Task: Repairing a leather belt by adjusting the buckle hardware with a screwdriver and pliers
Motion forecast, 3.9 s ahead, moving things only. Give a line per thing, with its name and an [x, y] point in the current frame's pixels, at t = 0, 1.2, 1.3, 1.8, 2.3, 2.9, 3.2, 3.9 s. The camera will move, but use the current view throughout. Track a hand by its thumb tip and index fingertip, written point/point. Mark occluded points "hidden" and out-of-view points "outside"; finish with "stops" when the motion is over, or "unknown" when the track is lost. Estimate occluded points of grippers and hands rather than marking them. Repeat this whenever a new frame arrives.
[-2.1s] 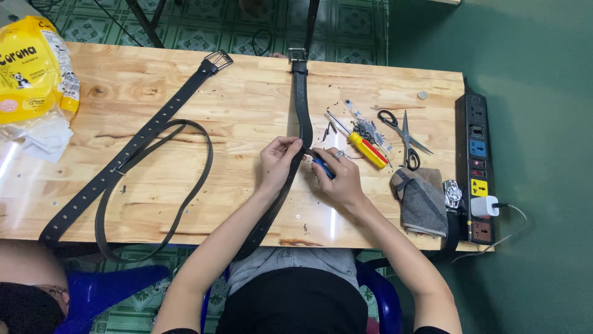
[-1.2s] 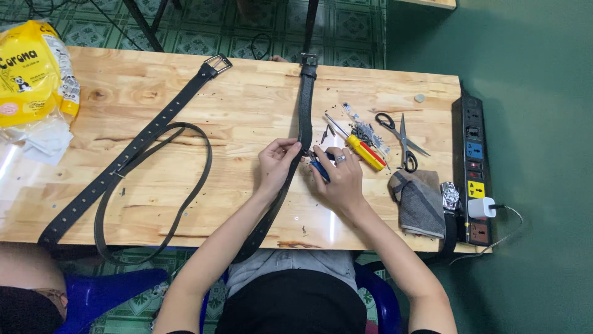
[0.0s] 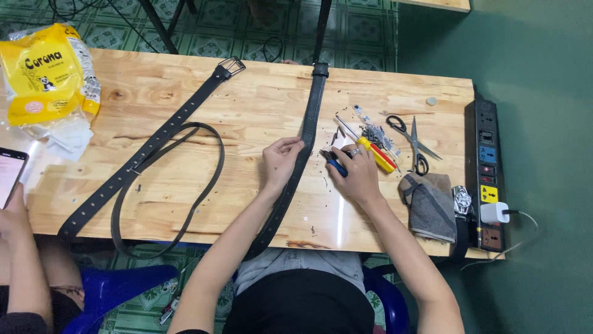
small dark belt piece: hidden hidden hidden hidden [320, 143] [319, 158] stops
left hand: [303, 143]/[300, 138] [298, 154]/[301, 142] [300, 153]/[305, 143] [304, 150]/[307, 137] [312, 152]/[310, 146] [318, 161]/[318, 159] [319, 159]/[318, 161] [312, 154]/[310, 157]
right hand: [329, 164]/[333, 150] [331, 164]/[330, 154] [337, 159]/[333, 152] [335, 143]/[331, 143] [322, 146]/[319, 143] [320, 160]/[320, 159] [323, 161]/[322, 158] [334, 156]/[334, 156]

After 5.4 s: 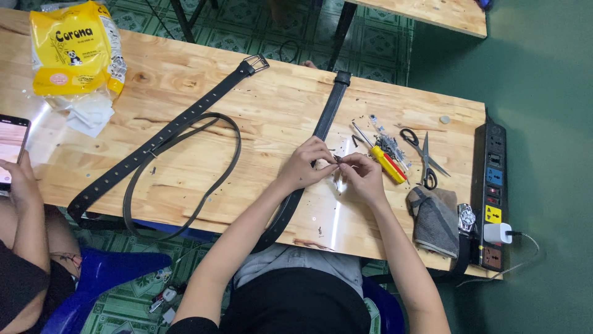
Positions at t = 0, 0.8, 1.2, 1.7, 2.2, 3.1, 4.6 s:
small dark belt piece: [337, 162] [338, 163] [337, 162] [336, 162] [333, 161] [351, 163] [345, 162]
left hand: [337, 166]/[335, 164] [333, 166]/[334, 165] [338, 165]/[338, 163] [335, 164]/[334, 163] [325, 160]/[323, 161] [322, 158]/[323, 141] [338, 164]/[338, 160]
right hand: [340, 166]/[341, 161] [345, 163]/[342, 161] [342, 164]/[340, 163] [341, 162]/[340, 158] [346, 160]/[344, 160] [353, 159]/[354, 162] [361, 159]/[360, 158]

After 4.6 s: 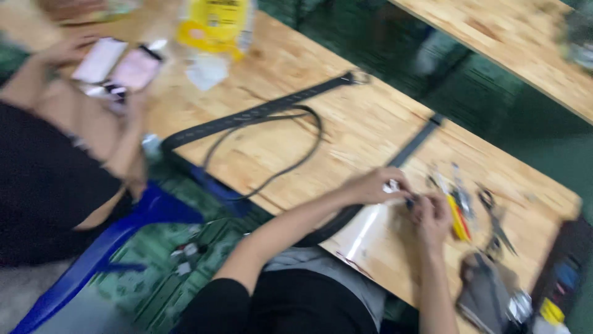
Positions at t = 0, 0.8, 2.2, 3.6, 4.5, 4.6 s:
left hand: [409, 194]/[411, 191] [415, 193]/[423, 185] [415, 193]/[420, 190] [423, 198]/[426, 195] [421, 193]/[423, 191] [419, 195]/[422, 192]

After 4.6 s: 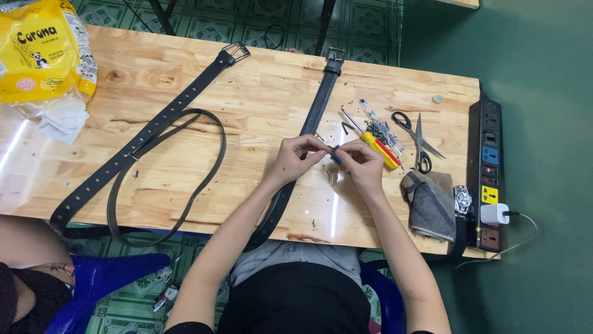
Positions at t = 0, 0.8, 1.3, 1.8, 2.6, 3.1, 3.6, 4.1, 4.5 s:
left hand: [328, 152]/[329, 148] [329, 154]/[331, 150] [330, 156]/[333, 151] [330, 156]/[332, 150] [331, 160]/[335, 159] [335, 162]/[339, 157] [332, 160]/[333, 161] stops
right hand: [337, 151]/[340, 148] [333, 155]/[334, 150] [331, 156]/[332, 152] [333, 156]/[333, 152] [333, 159]/[333, 157] [337, 162]/[336, 159] [337, 167]/[334, 161] [336, 156]/[334, 158] [332, 161]/[331, 165]

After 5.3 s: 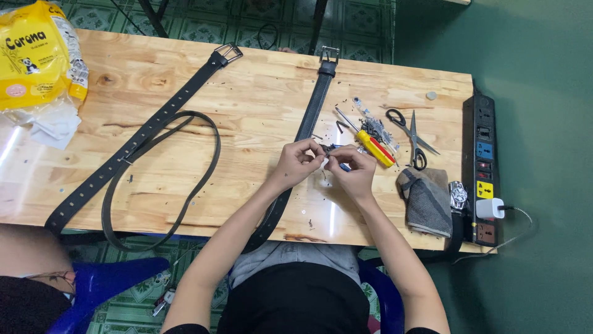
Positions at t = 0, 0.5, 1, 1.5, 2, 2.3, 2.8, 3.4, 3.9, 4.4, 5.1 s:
small dark belt piece: [326, 156] [326, 158] [326, 161] [324, 154] [316, 144] [321, 147] stops
left hand: [325, 157]/[324, 155] [325, 157]/[323, 157] [325, 159]/[324, 161] [321, 155]/[319, 157] [312, 144]/[313, 145] [319, 148]/[319, 148] [317, 149]/[317, 149] [324, 152]/[325, 149] [325, 156]/[324, 152] [322, 155]/[327, 152] [311, 152]/[322, 136]
right hand: [327, 156]/[329, 154] [323, 157]/[325, 154] [326, 161]/[327, 161] [339, 153]/[340, 153] [347, 148]/[345, 150] [327, 159]/[332, 133] [329, 151]/[330, 146] [325, 155]/[330, 146] [328, 153]/[329, 147] [331, 153]/[330, 144] [330, 151]/[333, 142]

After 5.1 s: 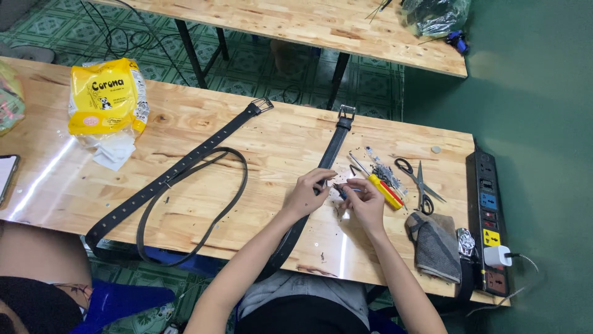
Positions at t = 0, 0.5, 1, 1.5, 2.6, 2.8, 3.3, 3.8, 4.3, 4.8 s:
left hand: [327, 187]/[337, 174] [337, 193]/[340, 186] [338, 190]/[338, 190] [338, 186]/[335, 191] [334, 182]/[334, 182] stops

